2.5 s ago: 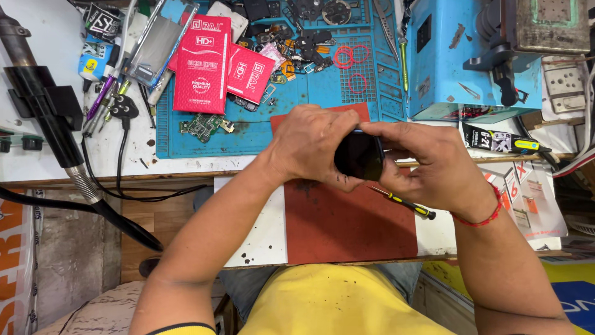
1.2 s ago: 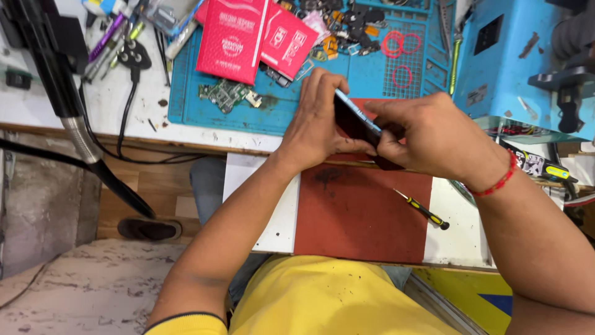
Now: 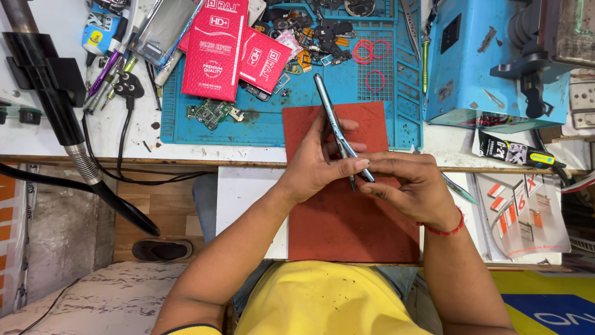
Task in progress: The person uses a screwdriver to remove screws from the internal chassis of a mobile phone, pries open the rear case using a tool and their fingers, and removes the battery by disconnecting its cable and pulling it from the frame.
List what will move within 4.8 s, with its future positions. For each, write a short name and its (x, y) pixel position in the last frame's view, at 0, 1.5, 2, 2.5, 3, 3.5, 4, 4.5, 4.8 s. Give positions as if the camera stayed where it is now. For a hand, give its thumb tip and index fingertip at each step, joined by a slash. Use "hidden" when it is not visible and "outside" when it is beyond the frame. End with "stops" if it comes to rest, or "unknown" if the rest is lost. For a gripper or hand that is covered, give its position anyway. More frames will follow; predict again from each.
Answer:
smartphone body with battery: (338, 130) (356, 121) (361, 126) (367, 142) (364, 137) (360, 142) (335, 141) (327, 139) (318, 142)
hollow blue-black phone frame: (344, 135) (379, 125) (380, 134) (379, 158) (374, 155) (369, 160) (360, 154) (367, 156) (363, 153)
metal motherboard cover plate: hidden hidden hidden hidden hidden hidden hidden (342, 100) (327, 104)
left hand: (360, 166)/(337, 101) (365, 169)/(329, 86) (364, 172)/(331, 93) (347, 187)/(351, 101) (337, 184)/(355, 96) (329, 189)/(355, 106) (328, 172)/(353, 117) (311, 167)/(342, 133) (304, 163)/(339, 136)
right hand: (365, 187)/(361, 164) (377, 120)/(386, 72) (393, 104)/(387, 87) (398, 117)/(383, 95) (404, 122)/(383, 90) (393, 127)/(371, 97) (397, 85)/(374, 91) (399, 140)/(397, 95) (390, 154)/(388, 121)

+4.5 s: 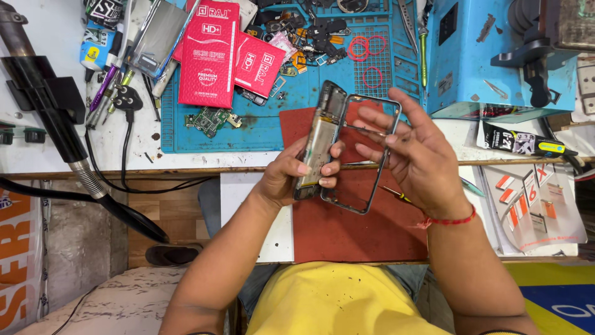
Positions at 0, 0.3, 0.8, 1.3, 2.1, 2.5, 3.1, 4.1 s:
smartphone body with battery: (319, 140) (310, 144) (314, 156) (311, 167) (318, 172) (301, 180) (337, 202) (344, 214)
hollow blue-black phone frame: (362, 154) (358, 151) (361, 155) (358, 164) (352, 169) (394, 123) (392, 109) (392, 109)
metal motherboard cover plate: (332, 100) (317, 106) (316, 117) (310, 128) (311, 138) (292, 147) (341, 169) (347, 187)
left hand: (304, 169)/(334, 133) (297, 165)/(332, 137) (307, 183)/(334, 150) (297, 191)/(334, 150) (294, 172)/(339, 142) (268, 171)/(321, 150) (306, 182)/(360, 194) (317, 197)/(364, 202)
right hand: (392, 137)/(388, 92) (385, 151)/(381, 118) (387, 164)/(382, 138) (387, 205)/(377, 196) (357, 224)/(359, 215) (396, 168)/(400, 165) (354, 190)/(360, 182) (376, 205)/(384, 192)

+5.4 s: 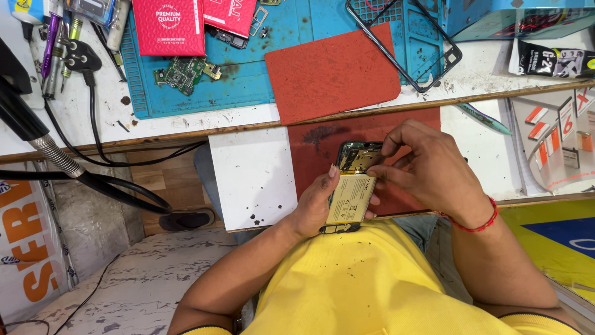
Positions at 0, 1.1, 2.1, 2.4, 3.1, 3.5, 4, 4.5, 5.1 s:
smartphone body with battery: (351, 188) (349, 184) (341, 202) (341, 202) (334, 208) (331, 215) (333, 217) (335, 210) (329, 192)
metal motherboard cover plate: (361, 158) (357, 151) (363, 169) (364, 172) (357, 177) (358, 186) (360, 189) (361, 182) (346, 161)
left hand: (332, 166)/(373, 178) (321, 159)/(369, 165) (342, 192)/(368, 189) (343, 195)/(366, 196) (338, 205)/(361, 199) (337, 215)/(360, 209) (337, 216)/(362, 211) (332, 212)/(362, 205) (317, 203)/(352, 179)
right hand: (376, 172)/(391, 152) (388, 157)/(392, 152) (381, 179)/(355, 153) (379, 182)/(356, 156) (370, 176)/(352, 159) (372, 189)/(354, 162) (376, 200)/(355, 171) (369, 201)/(350, 165) (406, 173)/(408, 151)

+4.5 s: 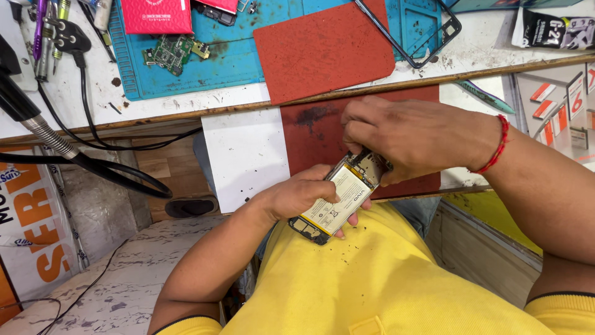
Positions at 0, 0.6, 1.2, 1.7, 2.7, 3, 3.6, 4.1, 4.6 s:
smartphone body with battery: (339, 195) (333, 177) (343, 178) (344, 181) (331, 159) (332, 160) (335, 160) (332, 138) (389, 47)
yellow and black screwdriver: hidden (462, 132) (462, 132) (462, 132) (375, 154) (373, 153) (374, 154) (392, 133) (543, 33)
metal motherboard cover plate: (366, 166) (351, 144) (358, 143) (359, 147) (335, 125) (336, 126) (340, 127) (341, 97) outside
left hand: (336, 197)/(367, 190) (321, 188)/(357, 163) (332, 190)/(368, 162) (335, 193)/(367, 164) (304, 138)/(349, 140) (305, 139)/(350, 142) (311, 141)/(354, 143) (313, 119)/(349, 118) outside/(410, 42)
right hand: (375, 186)/(354, 148) (413, 155)/(416, 132) (386, 141)/(385, 140) (386, 156)/(388, 136) (385, 164)/(389, 155) (384, 163)/(388, 155) (384, 160)/(389, 151) (388, 146)/(396, 131) (479, 54)/(495, 39)

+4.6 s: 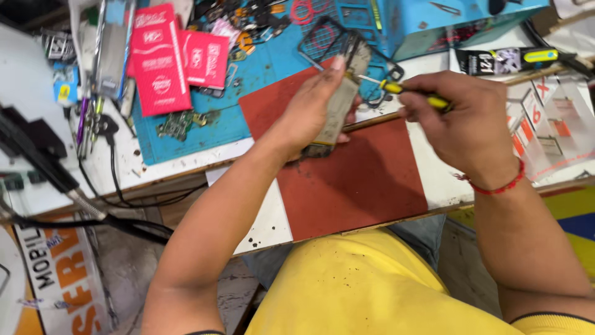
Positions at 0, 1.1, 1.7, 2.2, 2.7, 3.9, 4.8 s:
smartphone body with battery: (337, 98) (340, 94) (339, 96) (336, 103) (337, 96) (282, 132) (282, 194)
yellow and black screwdriver: (402, 90) (414, 80) (404, 27) (372, 41) (387, 30) (385, 87) (329, 117)
metal motherboard cover plate: (355, 56) (356, 56) (355, 59) (355, 61) (366, 71) stops
left hand: (341, 62)/(359, 89) (348, 62)/(355, 67) (347, 65)/(354, 69) (346, 80)/(355, 66) (343, 84)/(357, 72) (247, 115)/(298, 103) (253, 178)/(296, 169)
right hand: (402, 96)/(410, 84) (402, 96)/(415, 87) (369, 73)/(391, 38) (362, 75)/(369, 43) (380, 66)/(389, 58) (389, 103)/(396, 103) (364, 112)/(355, 105)

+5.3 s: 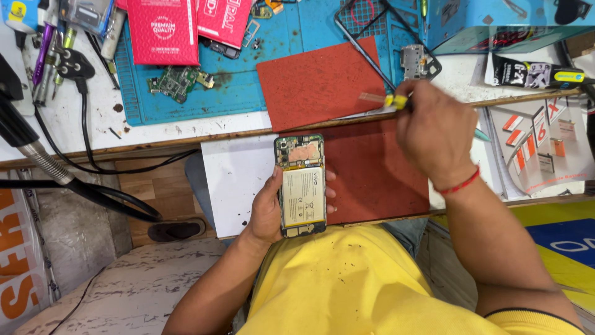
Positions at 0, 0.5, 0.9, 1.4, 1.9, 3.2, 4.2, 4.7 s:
smartphone body with battery: (302, 186) (309, 185) (311, 185) (332, 199) (339, 204) (319, 179) (327, 193) (289, 192)
yellow and black screwdriver: (397, 100) (395, 64) (403, 75) (388, 193) (371, 192) (396, 162) (393, 198) (388, 188)
metal motherboard cover plate: (417, 62) (407, 54) (410, 71) stops
left hand: (274, 165)/(318, 160) (270, 161)/(326, 160) (276, 161)/(330, 160) (308, 179)/(352, 179) (324, 186)/(357, 186) (281, 158)/(334, 150) (302, 174)/(342, 178) (254, 174)/(304, 155)
right hand: (405, 100)/(404, 95) (416, 71)/(412, 63) (422, 75)/(408, 65) (356, 190)/(359, 179) (363, 191)/(361, 182) (398, 175)/(402, 166) (336, 245)/(342, 239) (376, 191)/(383, 185)

